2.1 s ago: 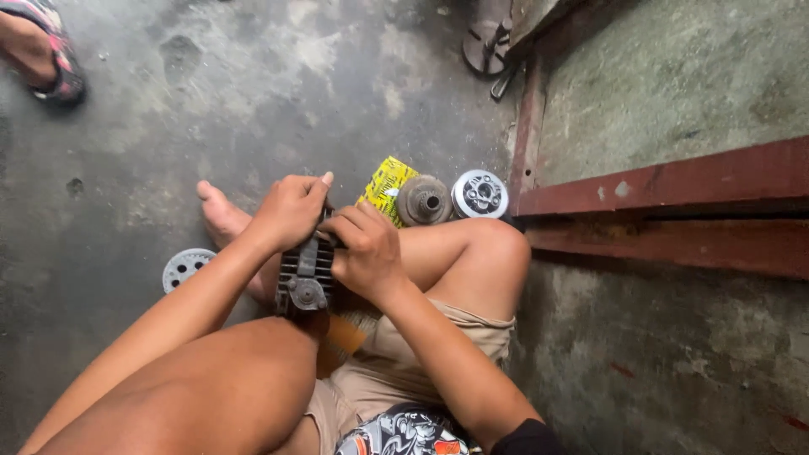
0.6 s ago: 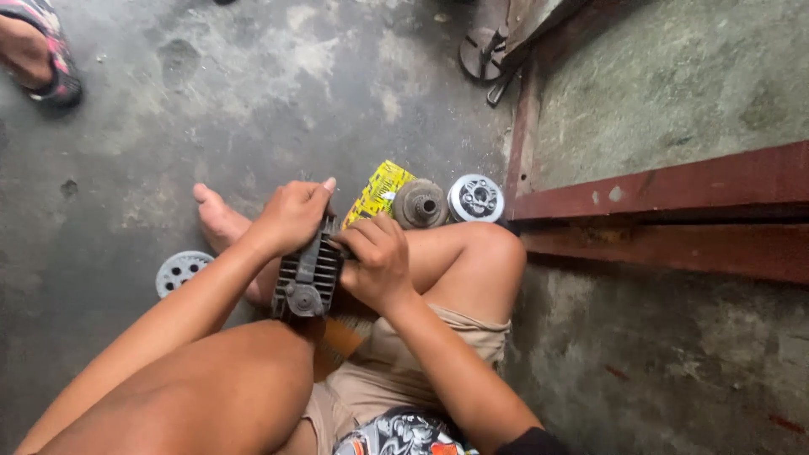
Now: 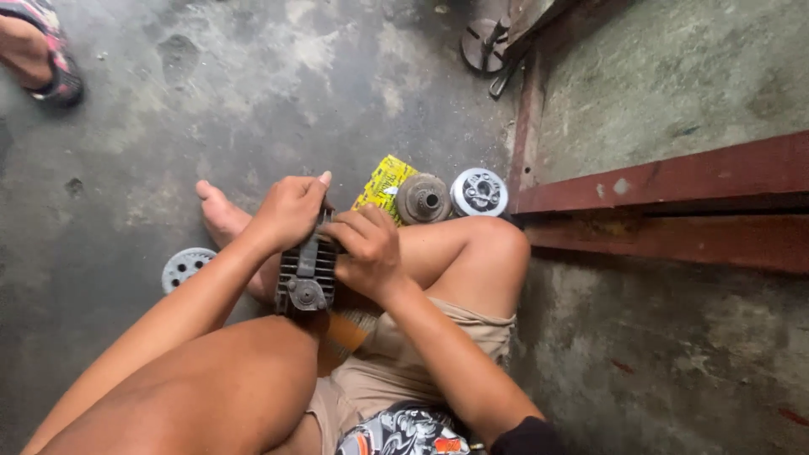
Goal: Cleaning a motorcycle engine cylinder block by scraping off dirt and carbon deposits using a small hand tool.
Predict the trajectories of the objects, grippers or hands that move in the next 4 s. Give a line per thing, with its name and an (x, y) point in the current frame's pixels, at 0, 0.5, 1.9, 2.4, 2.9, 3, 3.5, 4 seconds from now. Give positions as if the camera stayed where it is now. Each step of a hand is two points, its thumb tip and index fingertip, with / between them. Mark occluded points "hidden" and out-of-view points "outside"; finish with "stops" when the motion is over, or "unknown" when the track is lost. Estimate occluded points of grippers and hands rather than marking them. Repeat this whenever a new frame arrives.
right hand: (327, 225)/(323, 231) (350, 231)/(330, 231) (335, 239)/(320, 239) (319, 229)/(316, 233) (332, 233)/(326, 235) (336, 235)/(334, 238) (336, 231)/(329, 235) (330, 236)/(326, 238)

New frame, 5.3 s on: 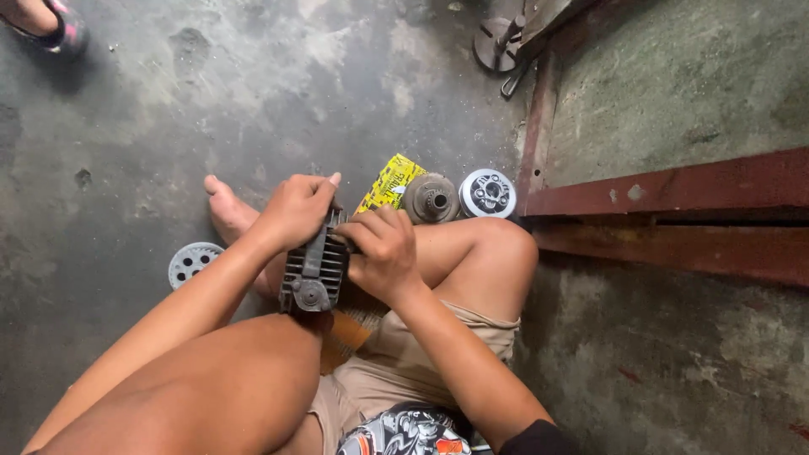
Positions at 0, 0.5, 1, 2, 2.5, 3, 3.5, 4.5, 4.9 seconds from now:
small dark scraper tool: (343, 239) (345, 243) (344, 242) (345, 242) (339, 239) (329, 238) (338, 238) (366, 241) (371, 244)
right hand: (346, 231)/(336, 233) (345, 235)/(339, 237) (338, 232)/(338, 238) (340, 233)/(339, 237) (337, 230)/(333, 234) (339, 239)/(321, 232) (331, 231)/(333, 233) (354, 233)/(360, 236) (353, 236)/(355, 238)

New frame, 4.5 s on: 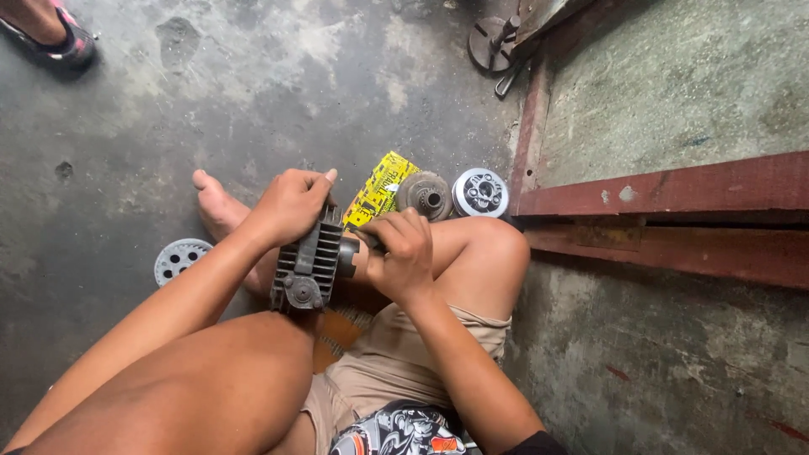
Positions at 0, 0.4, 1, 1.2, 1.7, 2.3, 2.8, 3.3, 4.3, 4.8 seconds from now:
right hand: (355, 231)/(362, 233) (354, 233)/(357, 236) (356, 234)/(357, 233) (359, 234)/(357, 231) (353, 238)/(352, 240) (351, 237)/(348, 238) (367, 232)/(357, 225) (372, 233)/(359, 227) (383, 230)/(362, 229) (350, 249)/(344, 237)

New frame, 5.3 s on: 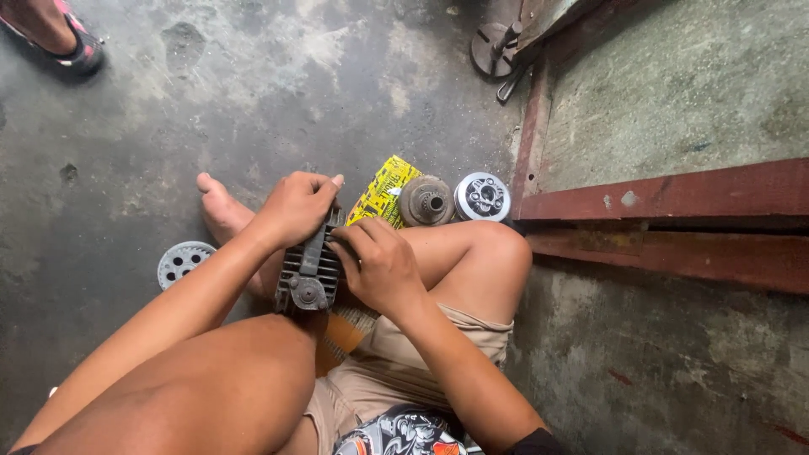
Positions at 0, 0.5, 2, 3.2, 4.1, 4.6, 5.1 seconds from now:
small dark scraper tool: (344, 244) (335, 236) (329, 240) (332, 244) (328, 247) (340, 247) (332, 243)
left hand: (331, 184)/(335, 210) (332, 187)/(334, 211) (329, 184)/(329, 211) (335, 187)/(329, 213) (336, 192)/(325, 217) stops

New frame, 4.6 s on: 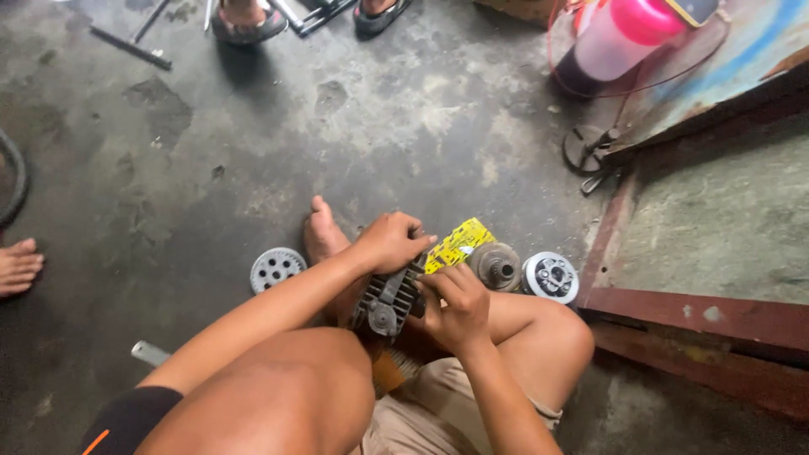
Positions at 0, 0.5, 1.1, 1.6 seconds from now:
right hand: (420, 278)/(421, 284) (414, 270)/(415, 279) (414, 271)/(414, 275) (414, 279)/(409, 269)

